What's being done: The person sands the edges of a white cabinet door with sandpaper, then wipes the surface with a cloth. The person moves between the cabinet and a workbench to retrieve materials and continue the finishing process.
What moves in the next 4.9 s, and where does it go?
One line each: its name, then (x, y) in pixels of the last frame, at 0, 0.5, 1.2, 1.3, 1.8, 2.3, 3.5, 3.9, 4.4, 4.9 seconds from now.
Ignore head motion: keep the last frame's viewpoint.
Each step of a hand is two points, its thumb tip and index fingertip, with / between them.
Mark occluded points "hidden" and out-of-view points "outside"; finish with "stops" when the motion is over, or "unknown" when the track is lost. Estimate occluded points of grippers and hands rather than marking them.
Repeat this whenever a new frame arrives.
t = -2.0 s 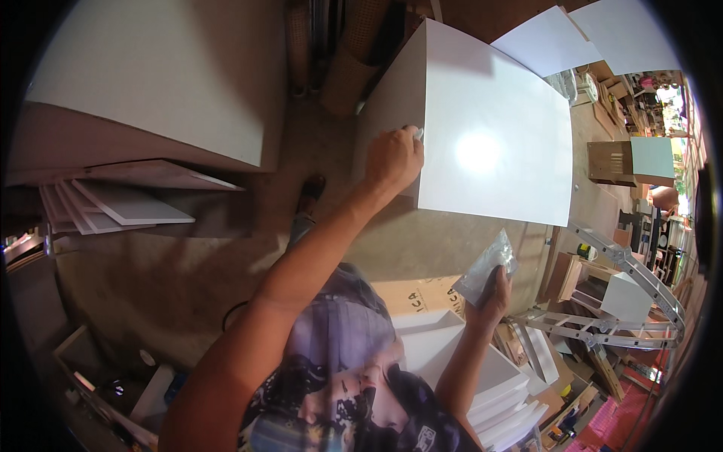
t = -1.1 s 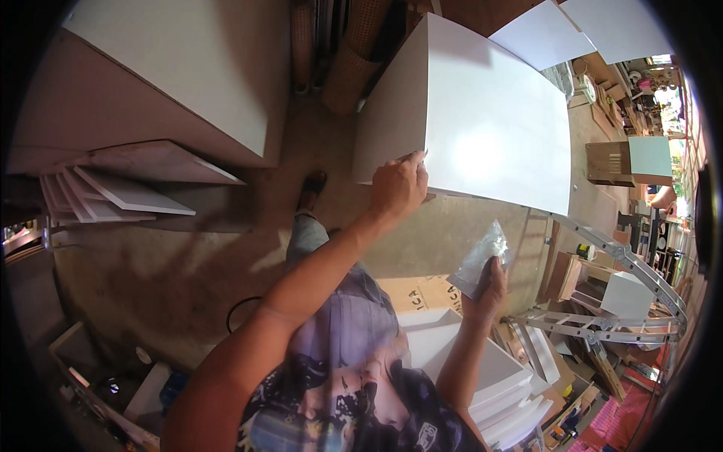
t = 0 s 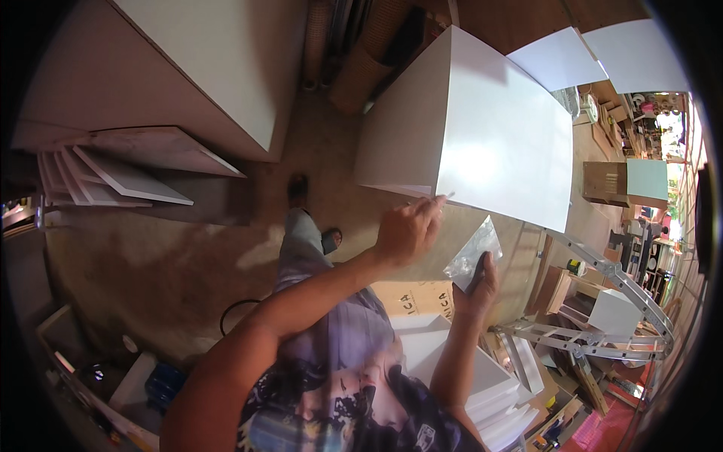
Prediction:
small metal putty scraper with dark grip: (445, 198) (437, 200) (428, 202) (429, 203) (436, 179) (440, 138) (448, 40) (422, 27) (370, 233) (413, 212)
wide square metal scraper: (474, 254) (460, 235) (494, 271) (494, 270) (510, 258) (515, 250) (518, 246) (496, 254) (395, 259) (455, 278)
left hand: (438, 217)/(444, 200) (414, 222)/(434, 211) (416, 220)/(431, 210) (419, 222)/(432, 211) (426, 198)/(438, 185) (434, 155)/(444, 143) (442, 53)/(449, 42) (420, 43)/(423, 34) (370, 225)/(368, 223) (399, 221)/(410, 208)
right hand: (490, 252)/(485, 241) (477, 229)/(463, 220) (507, 263)/(496, 260) (505, 263)/(494, 260) (514, 259)/(512, 236) (520, 250)/(519, 226) (525, 250)/(522, 225) (508, 246)/(501, 226) (405, 244)/(394, 231) (467, 271)/(459, 258)

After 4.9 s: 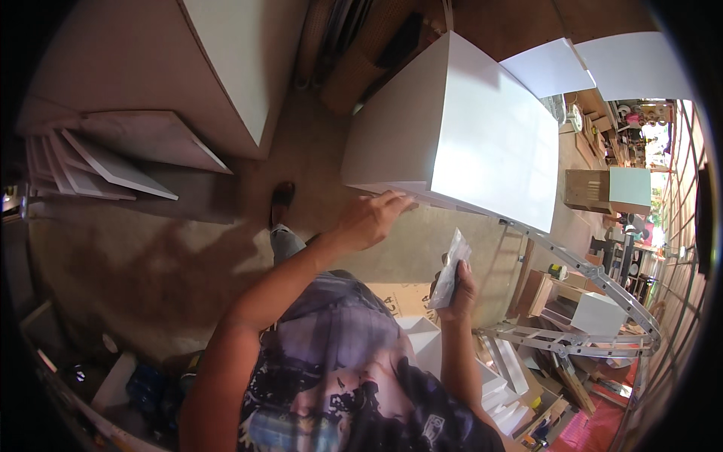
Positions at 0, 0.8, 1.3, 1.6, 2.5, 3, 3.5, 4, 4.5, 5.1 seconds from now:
small metal putty scraper with dark grip: (409, 203) (432, 140) (439, 65) (439, 65) (439, 65) (463, 100) (449, 68) (467, 58) (451, 59) (400, 55)
wide square metal scraper: (450, 269) (465, 273) (467, 260) (454, 266) (480, 144) (497, 147) (501, 140) (490, 99) (494, 107) (502, 176)
left hand: (396, 211)/(406, 199) (434, 157)/(438, 151) (437, 77)/(439, 74) (441, 47)/(440, 44) (428, 66)/(441, 64) (438, 106)/(469, 113) (428, 75)/(446, 75) (450, 66)/(473, 66) (437, 63)/(455, 63) (398, 59)/(404, 54)
right hand: (462, 262)/(453, 250) (480, 267)/(469, 258) (480, 258)/(472, 246) (473, 264)/(466, 250) (498, 146)/(499, 139) (513, 145)/(510, 136) (516, 138)/(511, 134) (506, 97)/(501, 95) (511, 105)/(507, 105) (515, 171)/(510, 169)

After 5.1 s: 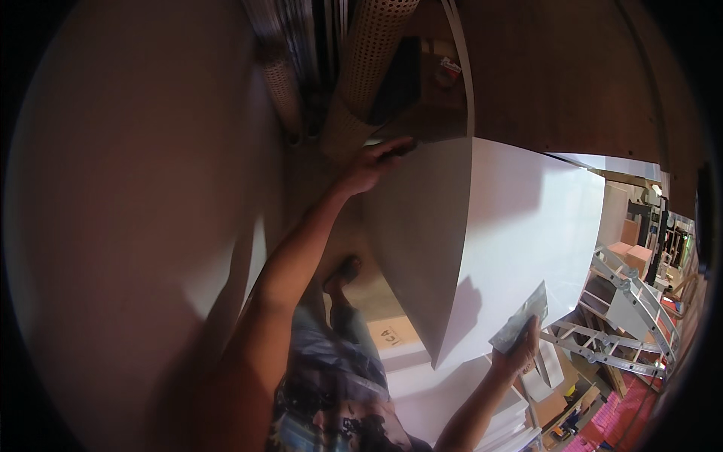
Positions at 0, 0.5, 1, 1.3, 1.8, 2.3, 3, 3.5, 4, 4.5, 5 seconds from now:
small metal putty scraper with dark grip: (403, 148) (426, 146) (396, 132) (472, 285) (424, 160) (415, 146) (403, 217) (456, 397) (351, 400) (332, 421) (324, 423)
wide square metal scraper: (521, 320) (523, 328) (518, 324) (498, 276) (529, 315) (509, 338) (497, 337) (469, 374) (448, 426) (432, 451) (425, 451)
left hand: (402, 161)/(409, 142) (415, 159)/(429, 144) (385, 150)/(392, 133) (445, 310)/(474, 286) (413, 176)/(422, 162) (413, 137)/(415, 134) (389, 227)/(403, 207) (434, 406)/(458, 407) (344, 401)/(357, 398) (324, 422)/(340, 416) (317, 424)/(336, 418)
right hand: (535, 321)/(534, 304) (536, 327)/(533, 314) (532, 322)/(529, 308) (518, 274)/(503, 257) (547, 312)/(542, 292) (526, 341)/(524, 319) (517, 340)/(514, 317) (487, 373)/(480, 366) (457, 429)/(456, 426) outside outside/(437, 451)

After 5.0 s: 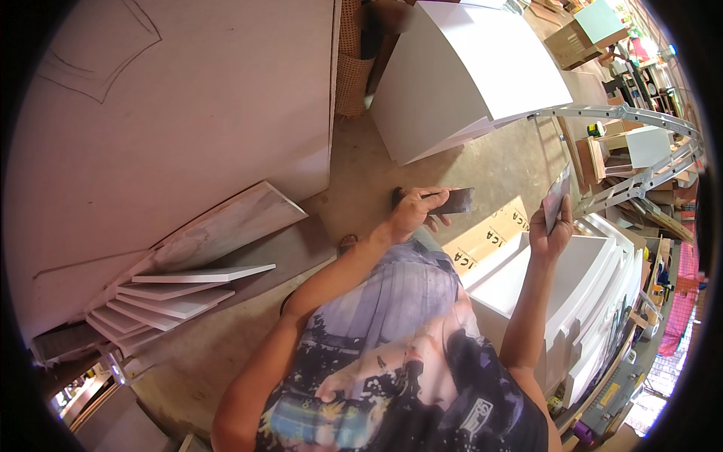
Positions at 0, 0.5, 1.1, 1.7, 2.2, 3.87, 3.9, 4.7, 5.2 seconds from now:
small metal putty scraper with dark grip: (453, 201) (451, 194) (515, 130) (495, 88) (433, 37) (426, 22) (427, 22) (432, 36) (433, 39)
wide square metal scraper: (556, 200) (545, 201) (537, 156) (561, 142) (559, 149) (553, 146) stops
left hand: (447, 193)/(460, 195) (445, 187)/(455, 183) (497, 145)/(521, 142) (485, 99)/(498, 92) (432, 43)/(433, 35) (432, 25)/(430, 24) (432, 25)/(431, 24) (430, 32)/(431, 34) (430, 32)/(431, 34)
right hand: (568, 199)/(563, 186) (558, 199)/(552, 186) (550, 150)/(544, 137) (571, 138)/(566, 129) (569, 145)/(561, 140) (563, 141)/(555, 137) stops

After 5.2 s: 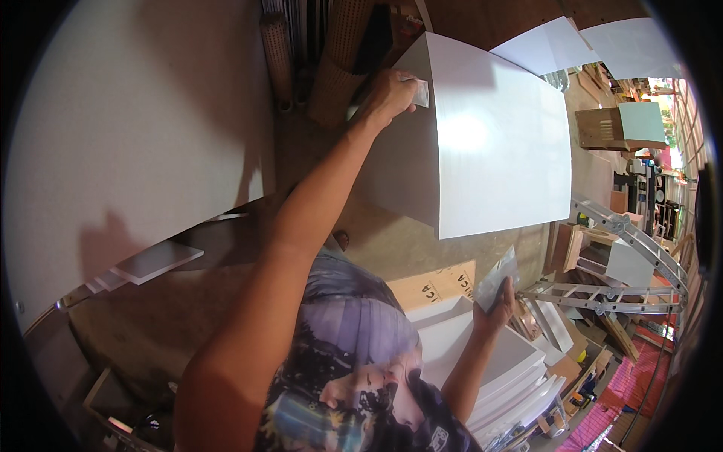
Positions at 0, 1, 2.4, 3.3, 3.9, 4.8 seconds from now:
small metal putty scraper with dark grip: (419, 93) (435, 101) (445, 169) (427, 91) (420, 42) (497, 300)
wide square metal scraper: (497, 279) (496, 277) (512, 240) (510, 257) (508, 260) (474, 326)
left hand: (418, 83)/(421, 84) (428, 100)/(426, 104) (434, 188)/(452, 174) (422, 102)/(429, 89) (417, 53)/(420, 41) (503, 306)/(497, 294)
right hand: (510, 280)/(506, 269) (510, 278)/(505, 266) (525, 234)/(510, 219) (523, 255)/(514, 241) (521, 258)/(514, 244) (491, 324)/(490, 306)

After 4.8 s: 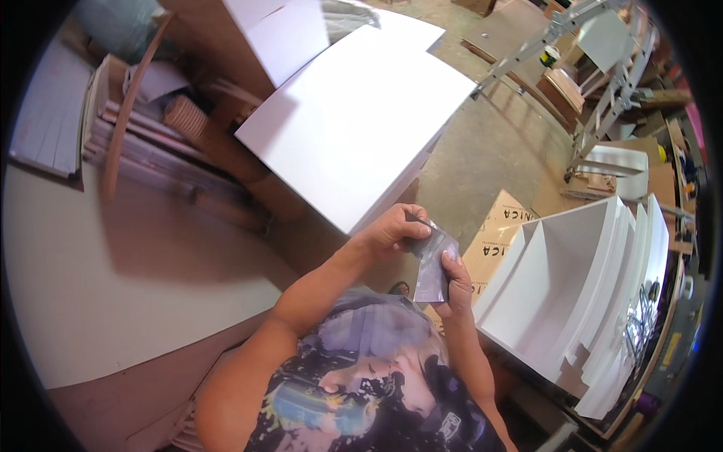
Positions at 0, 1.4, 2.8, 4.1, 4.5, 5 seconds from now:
small metal putty scraper with dark grip: (420, 233) (537, 53) outside outside outside outside
wide square metal scraper: (435, 268) (545, 75) outside outside outside outside
left hand: (427, 232)/(420, 227) (537, 52)/(536, 51) outside outside outside outside
right hand: (447, 253)/(437, 238) (551, 70)/(545, 68) outside outside outside outside

